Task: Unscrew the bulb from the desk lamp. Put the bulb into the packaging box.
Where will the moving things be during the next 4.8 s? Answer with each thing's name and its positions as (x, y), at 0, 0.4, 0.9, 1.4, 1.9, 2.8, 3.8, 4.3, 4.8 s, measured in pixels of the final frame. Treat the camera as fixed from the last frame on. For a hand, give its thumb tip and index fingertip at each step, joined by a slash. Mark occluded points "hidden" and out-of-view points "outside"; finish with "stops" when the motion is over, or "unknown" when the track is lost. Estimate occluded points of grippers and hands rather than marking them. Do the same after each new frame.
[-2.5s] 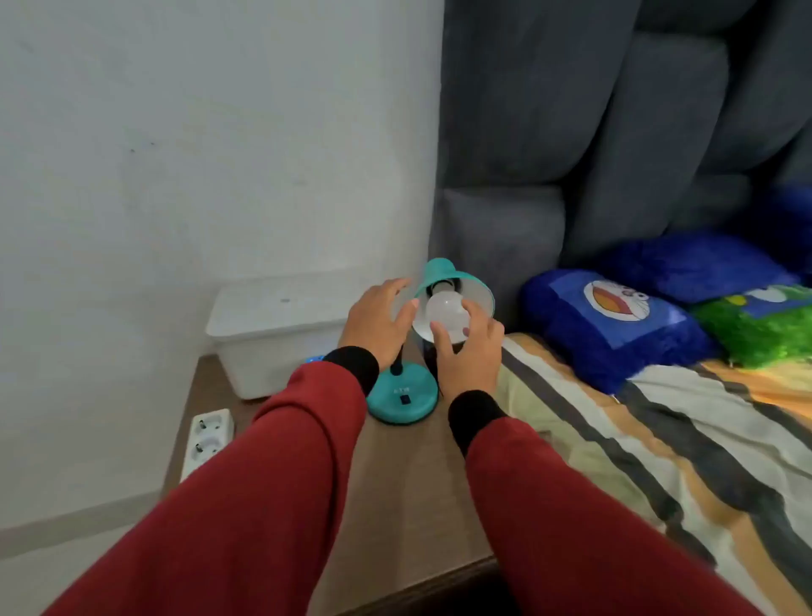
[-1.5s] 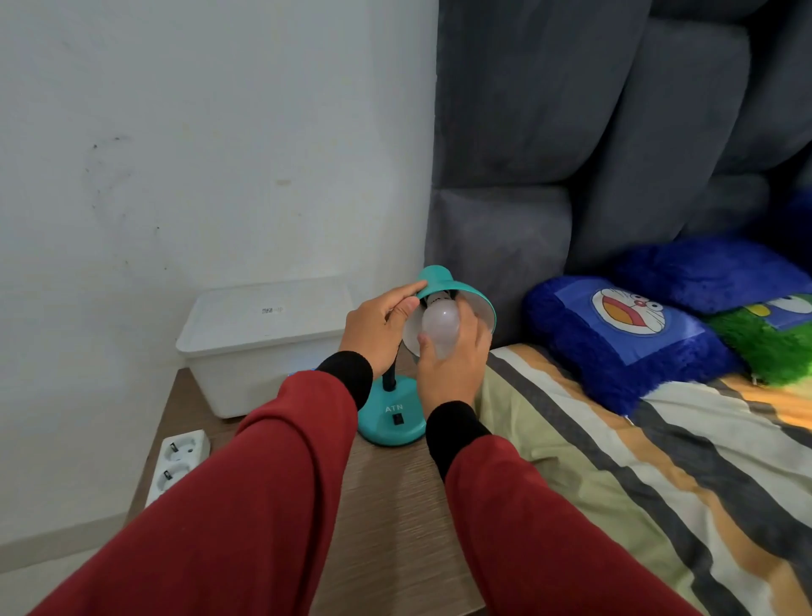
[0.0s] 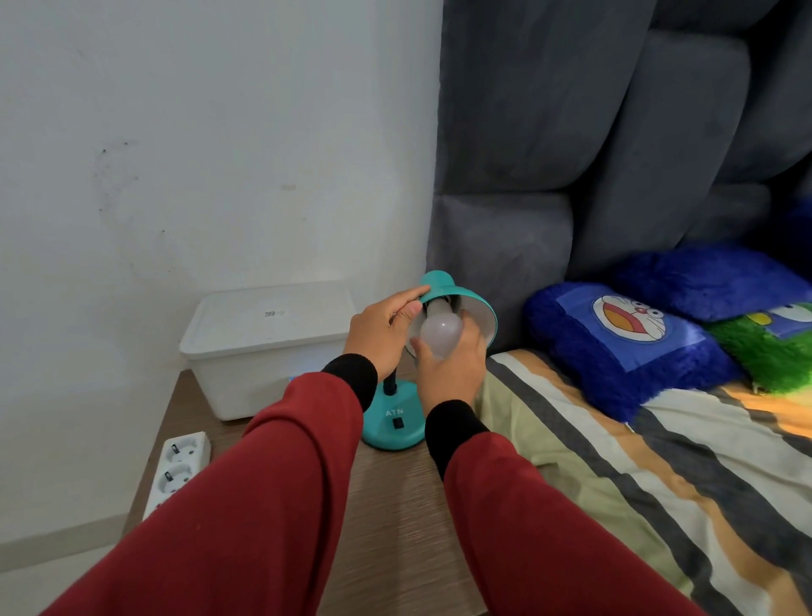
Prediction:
white light bulb: (440, 328) (440, 328) (444, 328) (441, 327) (447, 324) (448, 325) (456, 330) (444, 345) (324, 526)
left hand: (415, 300)/(426, 283) (414, 299)/(425, 283) (415, 300)/(426, 284) (415, 300)/(426, 284) (415, 299)/(426, 284) (416, 300)/(427, 284) (415, 299)/(426, 284) (378, 333)/(368, 318) (283, 422)/(277, 399)
right hand: (414, 335)/(462, 309) (413, 326)/(463, 306) (414, 332)/(465, 309) (416, 333)/(455, 305) (417, 323)/(465, 298) (423, 336)/(464, 301) (442, 356)/(463, 308) (430, 354)/(455, 301) (350, 424)/(398, 397)

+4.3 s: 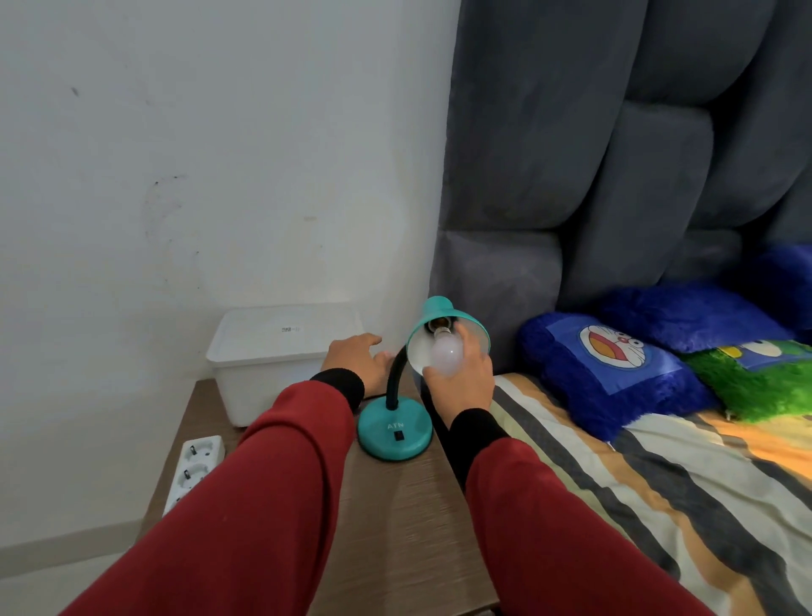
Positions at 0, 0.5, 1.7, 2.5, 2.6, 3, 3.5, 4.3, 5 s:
white light bulb: (445, 351) (375, 446) (341, 464) (271, 465) stops
blue and white bulb packaging box: hidden (317, 428) (325, 415) (325, 415) (326, 415) (327, 415) (326, 415) (327, 420) (326, 423)
left hand: (386, 348)/(378, 335) (301, 422)/(294, 403) (310, 414)/(300, 392) (307, 409)/(298, 390) (308, 408)/(298, 389) (304, 409)/(299, 386) (307, 412)/(294, 384) (311, 410)/(307, 343) (314, 411)/(304, 341)
right hand: (432, 367)/(455, 322) (361, 424)/(403, 403) (342, 476)/(368, 453) (334, 411)/(344, 397) (334, 412)/(343, 398) (334, 411)/(345, 396) (335, 409)/(344, 394) (328, 382)/(329, 367) (314, 402)/(325, 372)

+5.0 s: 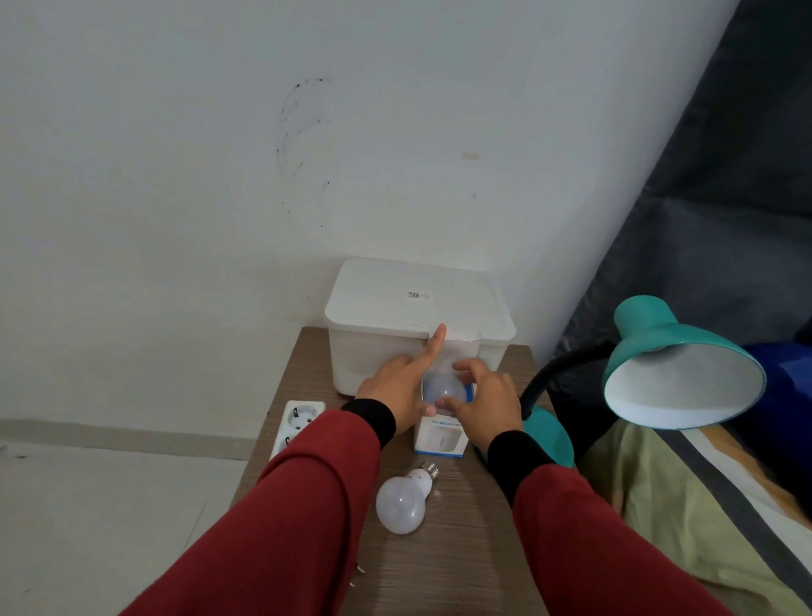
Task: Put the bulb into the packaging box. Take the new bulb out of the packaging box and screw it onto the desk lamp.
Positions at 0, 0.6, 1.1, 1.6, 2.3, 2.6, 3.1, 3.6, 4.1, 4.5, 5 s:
white light bulb: (443, 387) (467, 398) (510, 393) (521, 392) (504, 387) (503, 389) (523, 392) (732, 461) (714, 412) (703, 395) (698, 389)
blue and white bulb packaging box: (443, 419) (441, 420) (446, 417) (449, 417) (448, 415) (448, 414) (461, 441) stops
left hand: (437, 407)/(442, 320) (436, 407)/(442, 319) (434, 406)/(442, 325) (428, 388)/(433, 383) (428, 415)/(457, 387) (423, 416)/(456, 388) (419, 390)/(426, 370) (665, 352)/(704, 304) (640, 348)/(711, 325) stops
right hand: (438, 396)/(454, 360) (455, 399)/(462, 354) (516, 380)/(525, 369) (527, 370)/(543, 363) (507, 366)/(520, 363) (493, 372)/(516, 363) (506, 402)/(533, 351) (661, 452)/(734, 412) (659, 418)/(716, 376) (686, 371)/(709, 375) (648, 383)/(712, 373)

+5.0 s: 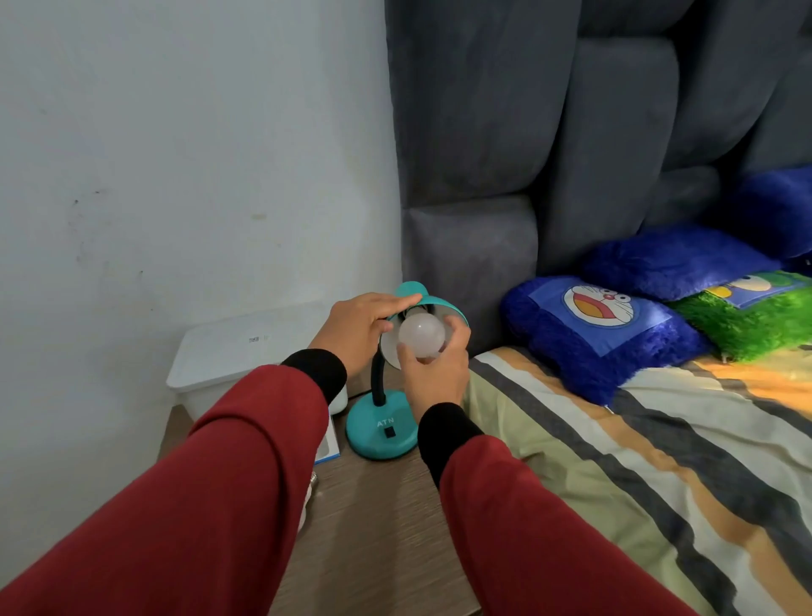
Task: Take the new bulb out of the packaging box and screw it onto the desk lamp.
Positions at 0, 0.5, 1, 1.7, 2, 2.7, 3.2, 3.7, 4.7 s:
left hand: (384, 320)/(417, 291) (384, 321)/(416, 291) (384, 322)/(417, 293) (385, 319)/(417, 290) (386, 319)/(418, 291) (385, 321)/(417, 292) (385, 321)/(417, 292) (388, 321)/(419, 291) (326, 350)/(315, 330)
right hand: (398, 341)/(441, 319) (398, 331)/(447, 325) (405, 326)/(443, 326) (400, 336)/(433, 322) (410, 328)/(438, 327) (393, 324)/(439, 320) (410, 324)/(436, 329) (411, 332)/(440, 323) (408, 367)/(429, 349)

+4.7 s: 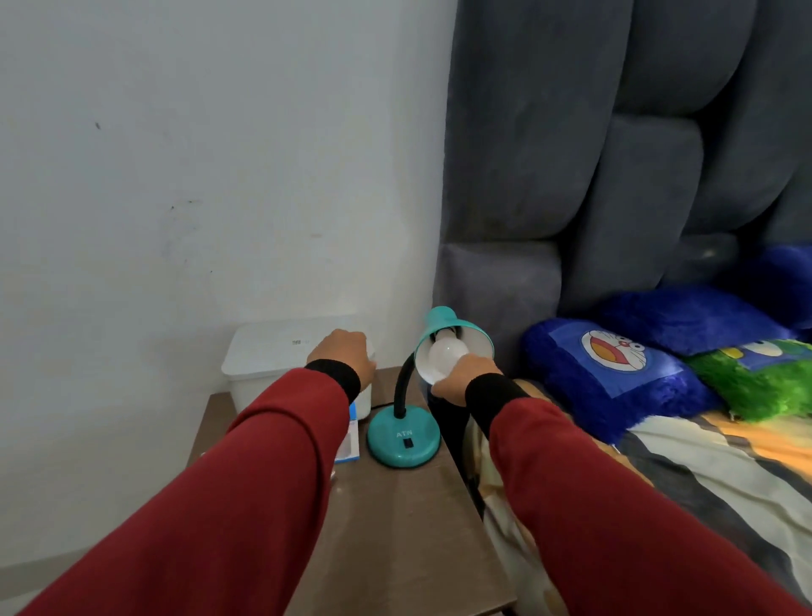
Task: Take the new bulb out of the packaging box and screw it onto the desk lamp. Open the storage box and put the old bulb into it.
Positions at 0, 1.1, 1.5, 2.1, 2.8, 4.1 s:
white storage box lid: (298, 343) (298, 343) (300, 344) (298, 344) (297, 342) (289, 312)
left hand: (369, 357)/(358, 339) (247, 355)/(221, 341) (265, 354)/(241, 339) (262, 351)/(238, 336) (258, 350)/(228, 345) (238, 326)/(210, 316)
right hand: (438, 381)/(457, 369) (327, 347)/(345, 324) (325, 344)/(355, 328) (330, 344)/(357, 329) (330, 346)/(362, 339) (334, 319)/(362, 306)

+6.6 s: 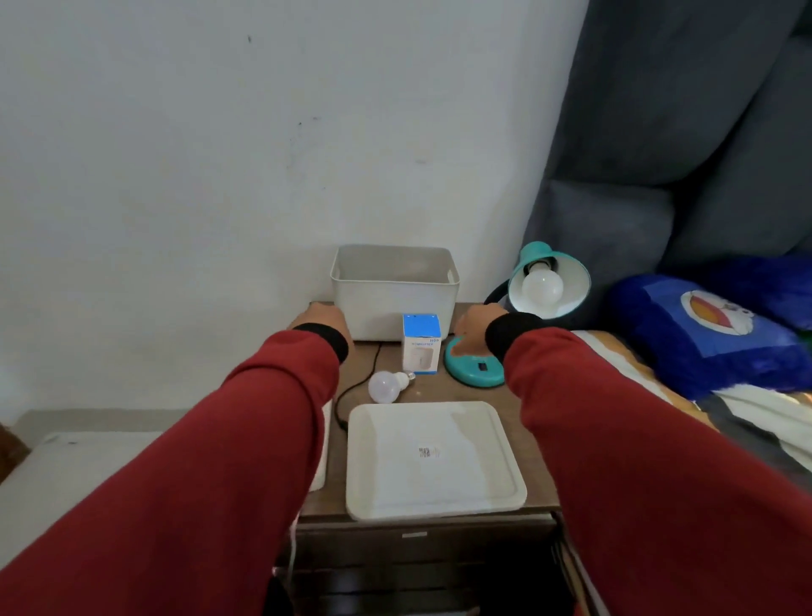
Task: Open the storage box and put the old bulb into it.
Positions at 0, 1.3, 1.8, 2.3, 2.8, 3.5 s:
white light bulb: (387, 386) (381, 355) (411, 242) (405, 267) (398, 279) (411, 260)
left hand: (337, 343)/(326, 334) (320, 321)/(315, 322) (341, 261)/(335, 258) (365, 265)/(341, 240) (357, 274)/(336, 247) (347, 269)/(338, 265)
right hand: (444, 345)/(458, 330) (376, 365)/(384, 340) (397, 231)/(414, 229) (393, 266)/(409, 260) (391, 290)/(405, 266) (435, 277)/(451, 270)

